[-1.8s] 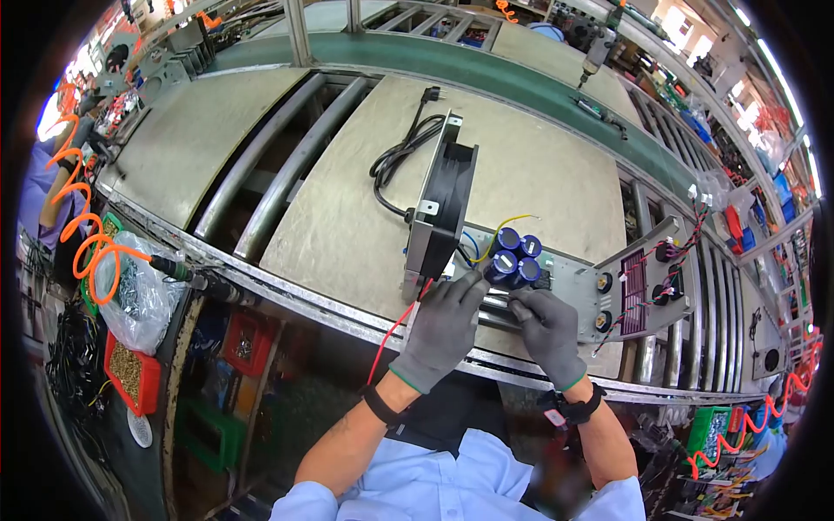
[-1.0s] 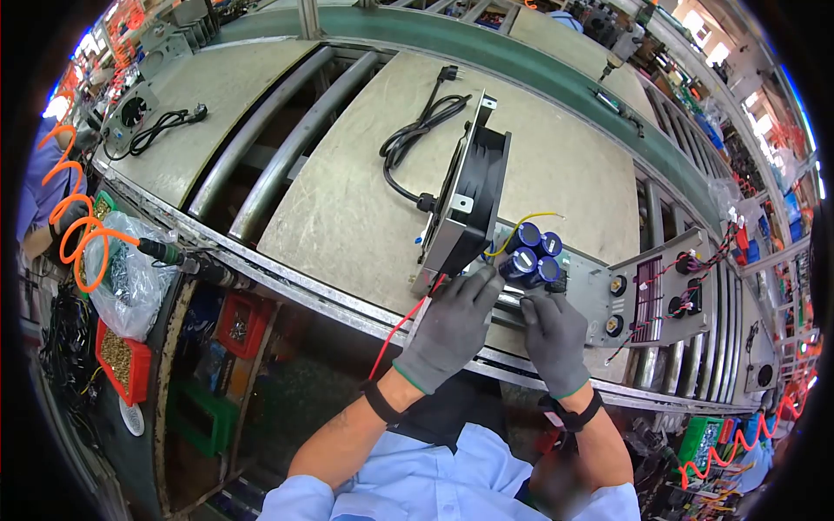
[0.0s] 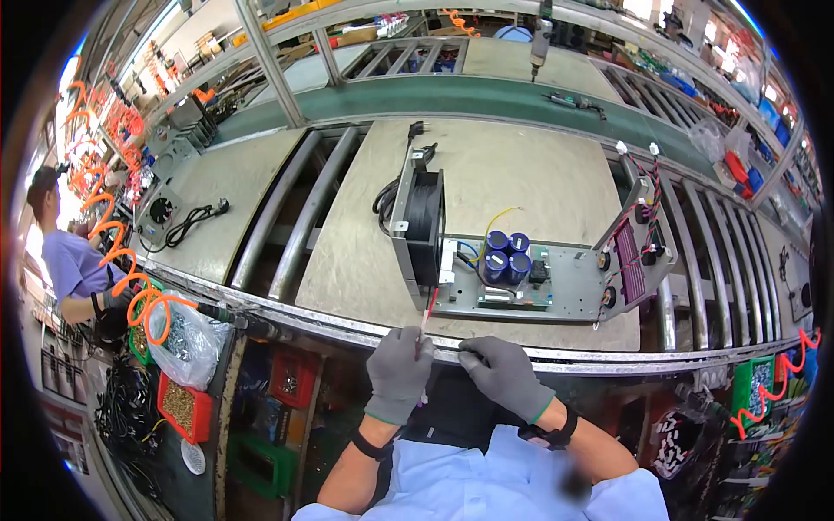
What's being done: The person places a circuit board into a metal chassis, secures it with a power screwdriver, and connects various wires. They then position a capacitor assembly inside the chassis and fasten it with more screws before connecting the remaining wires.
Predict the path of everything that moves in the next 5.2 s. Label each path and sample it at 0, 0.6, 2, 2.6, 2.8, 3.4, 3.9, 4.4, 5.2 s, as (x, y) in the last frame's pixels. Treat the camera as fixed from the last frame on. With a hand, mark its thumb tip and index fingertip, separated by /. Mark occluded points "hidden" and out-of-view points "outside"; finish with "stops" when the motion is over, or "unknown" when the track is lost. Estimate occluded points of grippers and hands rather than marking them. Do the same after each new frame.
white ribbon cable: (422, 336) (454, 366) (493, 245) (486, 255) (498, 264) (490, 255) stops
red wire: (431, 302) (431, 302) (431, 302) (431, 302) (431, 302) (426, 326) (477, 328) (497, 278) (486, 315)
left hand: (425, 339)/(416, 332) (457, 346)/(446, 355) (478, 283)/(472, 252) (477, 284)/(476, 256) (474, 284)/(484, 245) (430, 341)/(423, 330) (484, 317)/(482, 328) (488, 313)/(485, 302) (489, 317)/(487, 302)
right hand: (465, 357)/(465, 345) (474, 404)/(477, 406) (525, 290)/(526, 285) (520, 299)/(519, 285) (528, 308)/(519, 288) (533, 320)/(523, 300) (517, 379)/(526, 372) (551, 273)/(551, 266) (545, 336)/(544, 330)

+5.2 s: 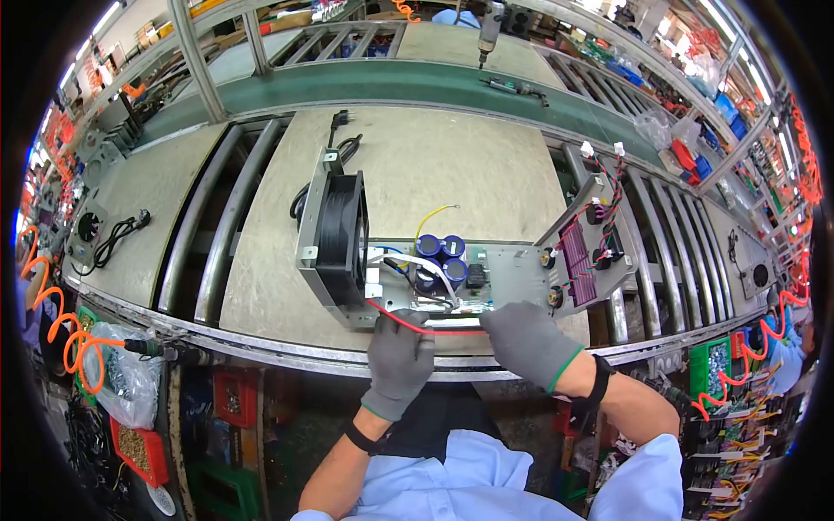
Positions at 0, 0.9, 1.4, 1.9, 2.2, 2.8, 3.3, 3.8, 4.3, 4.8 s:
metal chassis with fan and capacitors: (469, 274) (469, 274) (469, 274) (469, 274) (469, 274) (465, 276) (447, 277) (453, 288) (461, 273) (476, 286)
red wire: (424, 331) (435, 288) (434, 287) (435, 298) (427, 296) (450, 274) stops
left hand: (427, 331)/(423, 316) (421, 332)/(420, 318) (420, 332)/(421, 317) (421, 332)/(421, 317) (419, 333)/(419, 321) (444, 307)/(413, 288) (450, 315)/(417, 292) (453, 316)/(414, 288) (451, 329)/(443, 290) (428, 304)/(412, 293)
right hand: (492, 349)/(489, 341) (496, 291)/(496, 287) (490, 277)/(486, 271) (487, 281)/(488, 275) (487, 282)/(479, 261) (406, 242)/(397, 233) (399, 253)/(394, 241) (438, 278)/(422, 249) (372, 277)/(371, 260) (550, 412)/(554, 400)

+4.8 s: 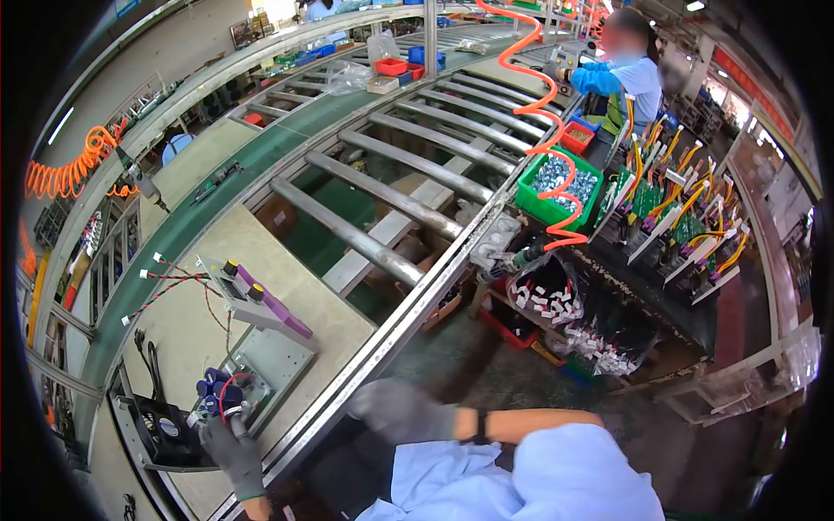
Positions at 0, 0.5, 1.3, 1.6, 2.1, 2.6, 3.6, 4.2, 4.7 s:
black cable with white connectors: hidden hidden hidden hidden (582, 300) (593, 281) (541, 289) (566, 282) (535, 323)
left hand: (232, 419)/(222, 421) (218, 421)/(209, 418) (231, 436)/(212, 421) (233, 436)/(213, 421) (235, 439)/(215, 424) (237, 445)/(217, 430) (250, 451)/(224, 433) (255, 437)/(235, 428) (255, 436)/(235, 425)
right hand: (374, 414)/(362, 405) (523, 292)/(536, 287) (527, 286)/(540, 283) (526, 279)/(535, 281) (577, 287)/(579, 288) (580, 273)/(581, 274) (531, 292)/(540, 293) (551, 289)/(552, 293) (548, 285)/(543, 293)

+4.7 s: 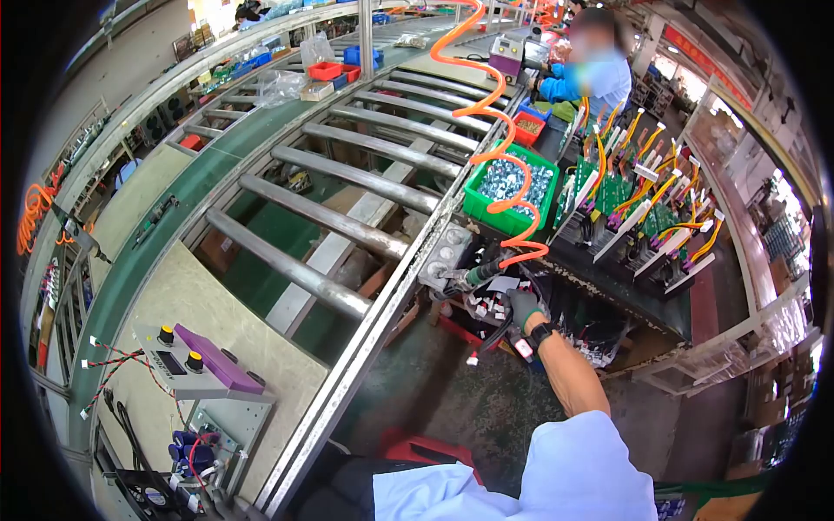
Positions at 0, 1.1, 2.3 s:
black cable with white connectors: (499, 332) (519, 289) (500, 292)
right hand: (508, 292)/(504, 300) (518, 286)/(522, 288) (493, 275)/(490, 279)

